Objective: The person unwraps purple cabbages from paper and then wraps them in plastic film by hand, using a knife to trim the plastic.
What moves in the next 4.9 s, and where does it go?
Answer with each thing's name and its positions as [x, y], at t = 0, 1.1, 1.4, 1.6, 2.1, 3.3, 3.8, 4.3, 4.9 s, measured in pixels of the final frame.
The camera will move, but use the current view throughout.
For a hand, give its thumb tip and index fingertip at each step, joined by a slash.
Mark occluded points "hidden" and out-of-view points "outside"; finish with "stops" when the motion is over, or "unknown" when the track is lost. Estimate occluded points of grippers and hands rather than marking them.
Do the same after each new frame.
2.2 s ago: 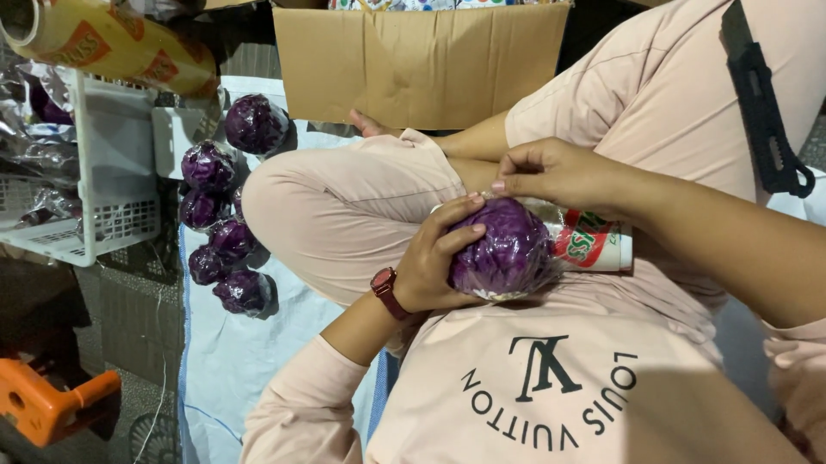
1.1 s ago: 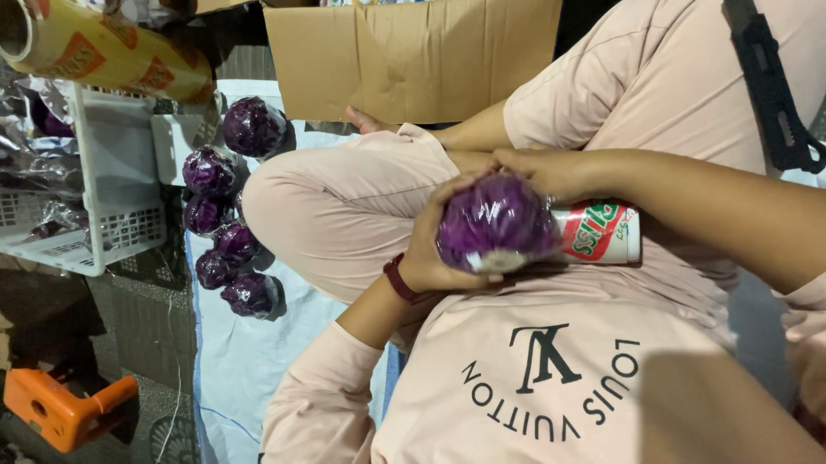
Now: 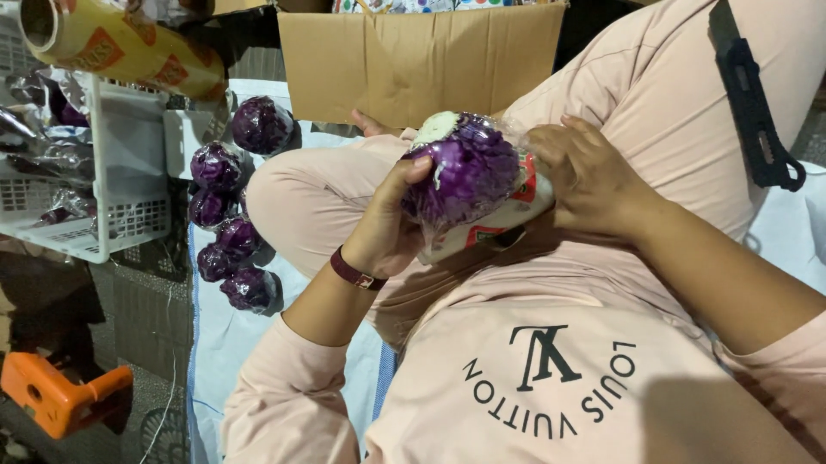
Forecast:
purple cabbage in plastic film: [461, 169] [448, 151] [442, 146] [444, 148] [435, 157] [400, 153] [334, 88] [415, 155] [442, 174]
white Bliss plastic film roll: [497, 213] [516, 191] [516, 191] [516, 191] [516, 191] [508, 186] [504, 200] [498, 210] [498, 210]
black utility knife: [752, 101] [734, 131] [627, 215] [637, 203] [675, 144] [758, 103] stops
left hand: [426, 159]/[427, 134] [405, 134]/[374, 107] [402, 131]/[376, 101] [405, 133]/[378, 100] [395, 145]/[382, 112] [342, 152]/[401, 134] [226, 117]/[334, 48] [344, 174]/[403, 128] [405, 245]/[357, 116]
right hand: [546, 203]/[530, 144] [708, 163]/[739, 105] [599, 229]/[588, 203] [598, 210]/[584, 196] [605, 164]/[612, 136] [456, 243]/[474, 181] [460, 235]/[452, 160] [507, 141]/[493, 88] [582, 80]/[573, 48]

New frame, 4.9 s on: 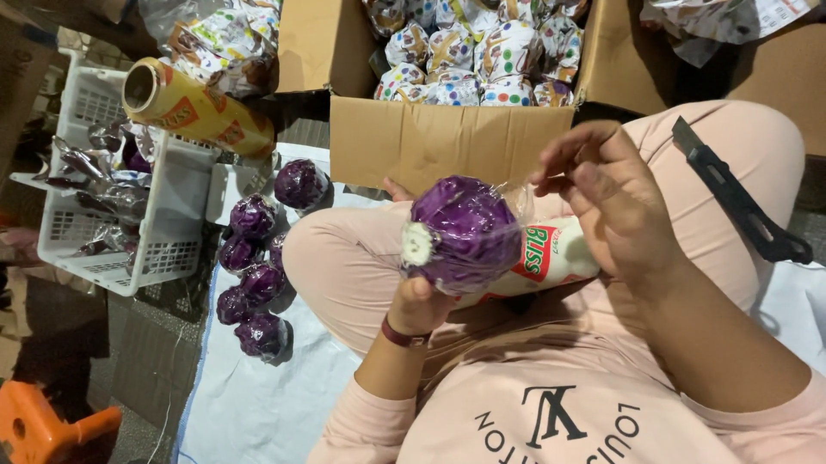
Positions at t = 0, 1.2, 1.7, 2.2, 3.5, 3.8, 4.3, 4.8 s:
purple cabbage in plastic film: [461, 233] [524, 204] [521, 217] [469, 223] [489, 237] [482, 235] [485, 237] [503, 268]
left hand: [426, 289]/[392, 181] [510, 268]/[461, 181] [523, 287]/[474, 178] [494, 270]/[432, 184] [515, 282]/[463, 202] [510, 280]/[448, 200] [510, 285]/[461, 201] [503, 320]/[487, 224]
right hand: [578, 169]/[571, 144] [538, 246]/[547, 176] [520, 272]/[559, 159] [446, 428]/[438, 418] [539, 184]/[541, 194] [533, 256]/[523, 222] [527, 225]/[535, 233] [532, 196]/[544, 195]

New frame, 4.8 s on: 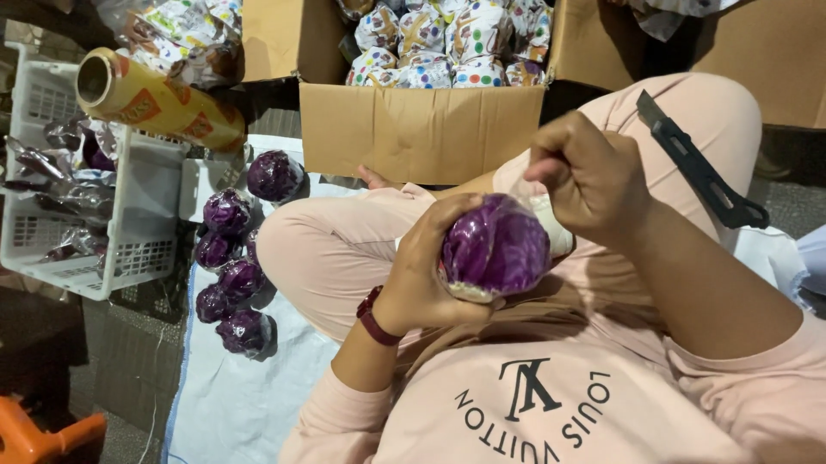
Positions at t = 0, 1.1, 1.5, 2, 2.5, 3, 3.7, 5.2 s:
purple cabbage in plastic film: [496, 247] [518, 272] [508, 223] [509, 227] [491, 237] [485, 213] [482, 213] [457, 216]
left hand: [498, 301]/[478, 202] [508, 321]/[504, 323] [494, 256]/[485, 241] [476, 214]/[531, 256] [437, 224]/[498, 199] [471, 253]/[460, 167] [478, 249]/[452, 168] [413, 225]/[438, 177]
right hand: [523, 171]/[534, 170] [509, 183]/[509, 137] [542, 229]/[495, 168] [541, 279]/[531, 160] [534, 212]/[517, 190] [542, 191]/[538, 179] [535, 177]/[535, 178] [498, 262]/[500, 230]

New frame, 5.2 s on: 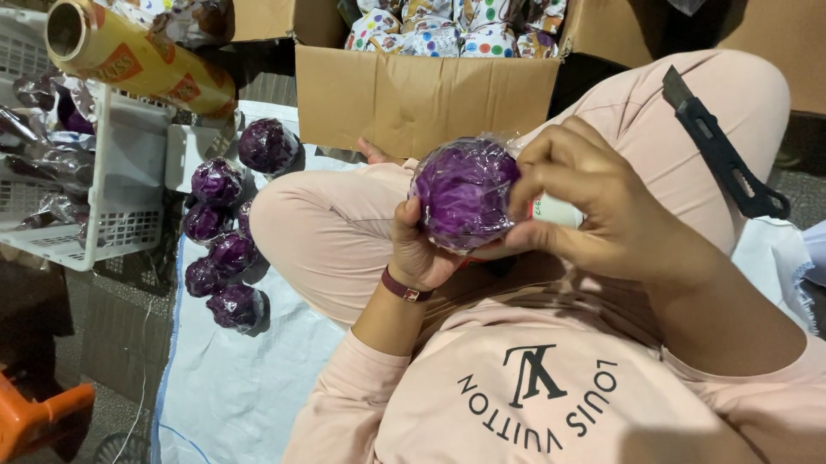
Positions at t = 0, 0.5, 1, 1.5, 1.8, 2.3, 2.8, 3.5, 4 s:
purple cabbage in plastic film: [466, 193] [480, 201] [518, 233] [513, 268] [534, 290] [540, 300] [543, 305] [535, 277] [512, 183]
left hand: [417, 202]/[444, 151] [434, 224]/[471, 171] [492, 291]/[502, 174] [550, 316]/[541, 202] [541, 342]/[554, 226] [535, 356]/[521, 237] [538, 360]/[503, 234] [531, 330]/[486, 192] [539, 253]/[478, 131]
right hand: [511, 245]/[514, 211] [598, 176]/[611, 181] [656, 195]/[676, 181] [568, 213]/[596, 232] [568, 202]/[569, 200] [524, 218]/[531, 231] [514, 240]/[508, 231] [514, 209]/[487, 212] [557, 127]/[527, 123]

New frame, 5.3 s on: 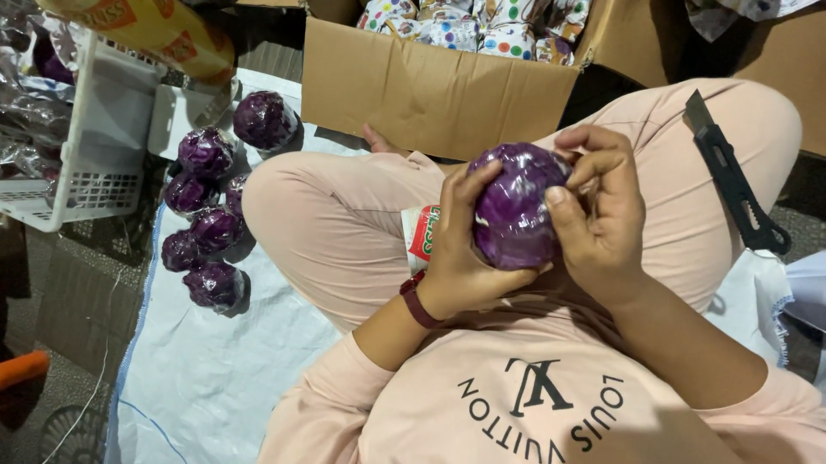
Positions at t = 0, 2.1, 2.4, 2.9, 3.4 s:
purple cabbage in plastic film: [519, 206] [209, 219] stops
white Bliss plastic film roll: [439, 236] [439, 236] [439, 236] [499, 252] [497, 262]
left hand: [546, 263]/[494, 162] [373, 134]/[357, 141] [520, 191]/[511, 178] [522, 285]/[523, 223] [553, 253]/[551, 235]
right hand: [555, 186]/[565, 176] [662, 166]/[671, 141] [595, 206]/[588, 174] [589, 193]/[604, 162] [607, 172]/[649, 155]

